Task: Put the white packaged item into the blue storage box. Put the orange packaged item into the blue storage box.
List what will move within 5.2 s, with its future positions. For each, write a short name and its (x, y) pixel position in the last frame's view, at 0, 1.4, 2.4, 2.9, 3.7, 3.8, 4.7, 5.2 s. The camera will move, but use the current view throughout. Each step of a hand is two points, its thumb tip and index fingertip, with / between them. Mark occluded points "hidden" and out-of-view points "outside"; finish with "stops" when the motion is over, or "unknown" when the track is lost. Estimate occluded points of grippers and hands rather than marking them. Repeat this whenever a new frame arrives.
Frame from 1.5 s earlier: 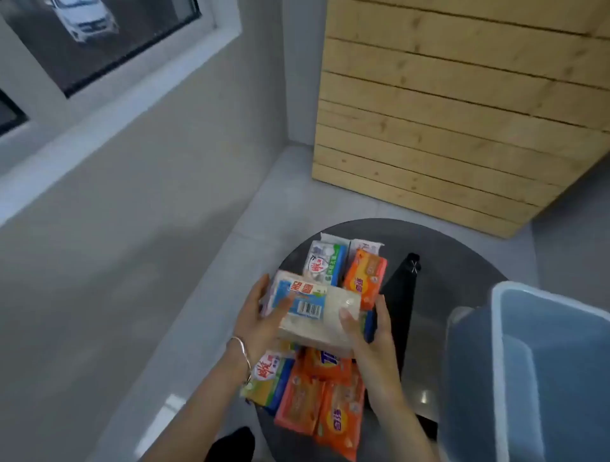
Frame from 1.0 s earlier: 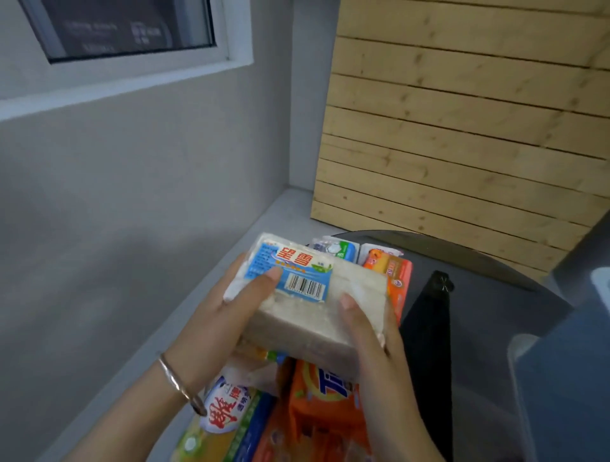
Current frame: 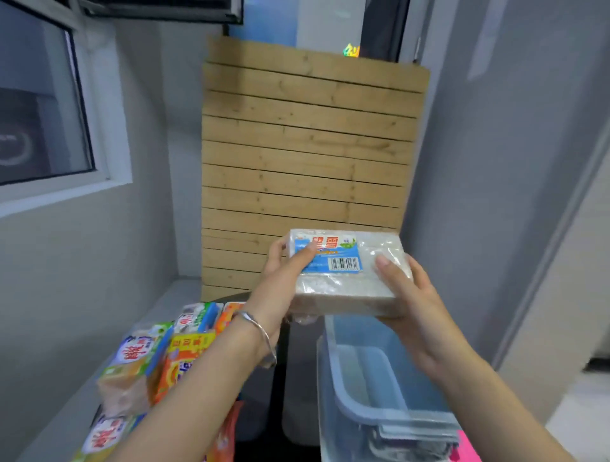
white soap pack with blue label: (347, 271) (365, 349) stops
orange Tide soap pack: (186, 362) (186, 362) (186, 362) (187, 375) (175, 384) (175, 384) (388, 301) (364, 376)
left hand: (318, 242)/(311, 237) (338, 314)/(327, 284) (212, 301)/(214, 285) (139, 359)/(138, 357) (146, 355)/(141, 353) (143, 354)/(136, 347) (355, 284)/(361, 270) (337, 313)/(334, 294)
right hand: (377, 264)/(378, 247) (354, 340)/(356, 374) (288, 297)/(283, 313) (187, 350)/(188, 362) (158, 367)/(188, 361) (158, 370)/(192, 357) (382, 288)/(370, 290) (354, 370)/(351, 351)

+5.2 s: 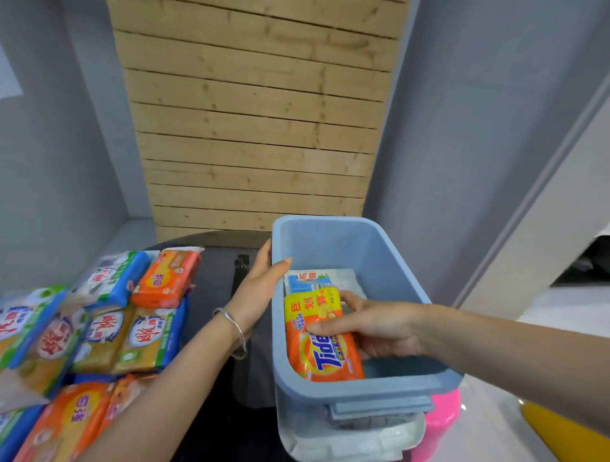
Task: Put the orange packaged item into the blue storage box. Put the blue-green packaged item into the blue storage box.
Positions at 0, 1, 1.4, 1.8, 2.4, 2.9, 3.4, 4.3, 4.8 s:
orange Tide soap pack: (321, 338) (315, 354) stops
thick blue-green soap multipack: (33, 343) (33, 343) (33, 343) (33, 343) (24, 346) (53, 253) (306, 233) (368, 342) (365, 350)
left hand: (291, 260)/(287, 236) (288, 257)/(283, 233) (214, 251)/(213, 230) outside outside/(39, 339) (12, 239)/(2, 190) (312, 187)/(311, 186) (380, 313)/(369, 317) (355, 331)/(352, 338)
right hand: (309, 332)/(308, 305) (309, 349)/(315, 349) (291, 240)/(291, 246) (81, 301)/(109, 292) outside/(25, 336) (36, 255)/(65, 215) (310, 235)/(328, 176) (405, 259)/(395, 242) (401, 264)/(393, 245)

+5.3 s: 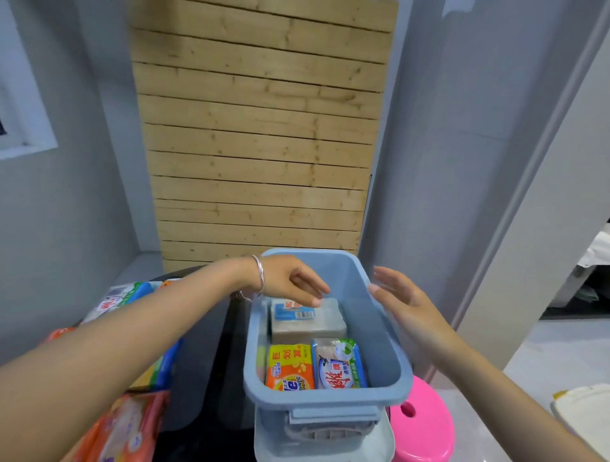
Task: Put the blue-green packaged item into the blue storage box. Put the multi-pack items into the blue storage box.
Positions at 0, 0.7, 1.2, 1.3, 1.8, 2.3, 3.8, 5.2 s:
yellow soap in blue-green wrapper: outside outside outside outside outside outside (293, 347) (287, 361)
yellow soap in blue-green wrapper: (140, 358) (140, 358) (137, 359) (139, 357) (121, 381) (77, 424) (351, 343) (332, 352)
left hand: (317, 305)/(329, 294) (63, 354)/(69, 324) (59, 373)/(49, 352) (59, 373)/(48, 354) (23, 418)/(26, 418) (9, 423)/outside (310, 319)/(303, 311) (231, 299)/(244, 275)
right hand: (367, 286)/(365, 267) (124, 339)/(141, 327) (111, 369)/(134, 364) (117, 363)/(137, 358) (105, 385)/(123, 380) (50, 435)/(88, 416) (344, 320)/(346, 308) (279, 293)/(271, 289)

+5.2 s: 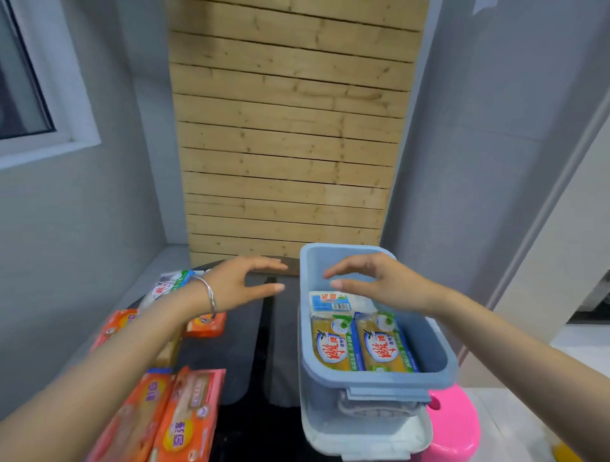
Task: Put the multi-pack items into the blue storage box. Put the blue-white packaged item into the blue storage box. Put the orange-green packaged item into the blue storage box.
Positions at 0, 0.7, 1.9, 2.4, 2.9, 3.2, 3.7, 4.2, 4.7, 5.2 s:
white soap in blue-green wrapper: (170, 288) (166, 293) (276, 216) (352, 273) (352, 304) (346, 307) (328, 308) (332, 311) (332, 311) hidden
orange wrapped soap bar: (207, 324) (207, 324) (207, 324) (207, 324) (207, 324) (207, 324) (207, 324) (207, 324) (207, 324) (205, 305)
left hand: (284, 287)/(293, 266) (150, 296)/(148, 289) (264, 224)/(257, 204) (303, 246)/(301, 239) (308, 253)/(306, 239) (308, 252)/(307, 240) (307, 254)/(309, 241) (297, 253)/(306, 243) (176, 282)/(181, 277) (132, 326)/(136, 318)
right hand: (331, 283)/(322, 279) (178, 283)/(185, 286) (278, 201)/(265, 206) (346, 266)/(340, 263) (334, 307)/(338, 314) (321, 307)/(333, 318) (340, 285)/(331, 315) (337, 260)/(322, 294) (271, 242)/(267, 255) (194, 305)/(209, 309)

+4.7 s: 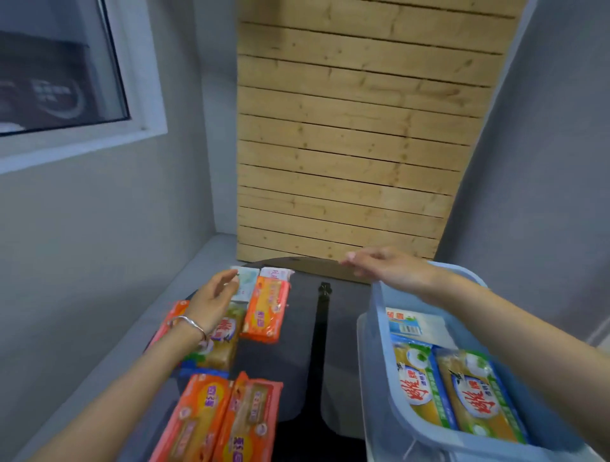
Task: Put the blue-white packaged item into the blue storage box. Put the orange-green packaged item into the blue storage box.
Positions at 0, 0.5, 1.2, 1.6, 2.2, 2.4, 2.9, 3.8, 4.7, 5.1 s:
yellow soap in blue-green wrapper: (217, 340) (217, 340) (217, 340) (220, 332) (267, 261) (317, 262) (438, 333) (422, 372) (426, 369) (426, 369)
orange wrapped soap bar: (267, 308) (263, 308) (237, 326) (252, 326) (316, 248) (398, 248) (521, 369) (491, 387) stops
orange wrapped soap bar: (250, 421) (250, 421) (250, 421) (250, 421) (250, 421) (250, 421) (250, 421) (250, 421) (250, 421) (247, 434)
left hand: (236, 281)/(240, 276) (192, 321)/(195, 313) (195, 323)/(197, 311) (219, 310)/(235, 318) (268, 250)/(275, 254) (333, 244)/(330, 243) (457, 294)/(439, 276) (424, 338)/(403, 334) (243, 332)/(248, 322) (201, 407)/(196, 397)
right hand: (346, 253)/(337, 265) (252, 308)/(264, 312) (238, 315)/(235, 322) (256, 316)/(248, 323) (320, 234)/(308, 236) (387, 242)/(407, 207) (516, 338)/(505, 309) (462, 351)/(461, 346) (295, 342)/(293, 325) (248, 426)/(267, 409)

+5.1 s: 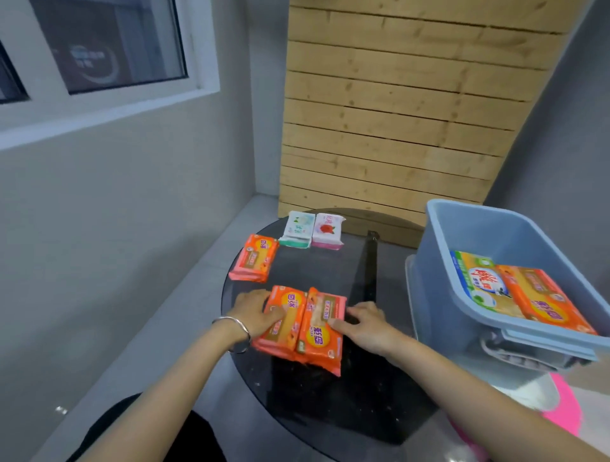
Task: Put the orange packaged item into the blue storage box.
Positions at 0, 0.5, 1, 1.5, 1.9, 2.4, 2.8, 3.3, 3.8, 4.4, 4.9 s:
orange wrapped soap bar: (282, 320) (283, 310) (300, 285) (411, 252) (493, 228) (464, 246) (472, 244) (467, 247) (474, 248) stops
orange wrapped soap bar: (322, 329) (327, 312) (327, 272) (452, 196) (510, 205) (468, 232) (470, 232) (462, 239) (464, 236) (475, 237) (475, 237)
left hand: (286, 306)/(278, 303) (286, 295)/(283, 291) (314, 244)/(326, 257) (455, 166)/(450, 190) (453, 171)/(437, 179) (439, 205)/(439, 209) (439, 205)/(441, 212) (436, 207)/(440, 211) (432, 207)/(438, 212) (262, 239)/(252, 231) (244, 248)/(249, 239)
right hand: (326, 320)/(335, 316) (326, 307)/(339, 288) (328, 260)/(332, 256) (456, 194)/(436, 198) (500, 202)/(495, 214) (449, 230)/(453, 238) (461, 235)/(470, 247) (472, 256)/(446, 226) (467, 252)/(449, 221) (306, 243)/(310, 241) (258, 249)/(254, 249)

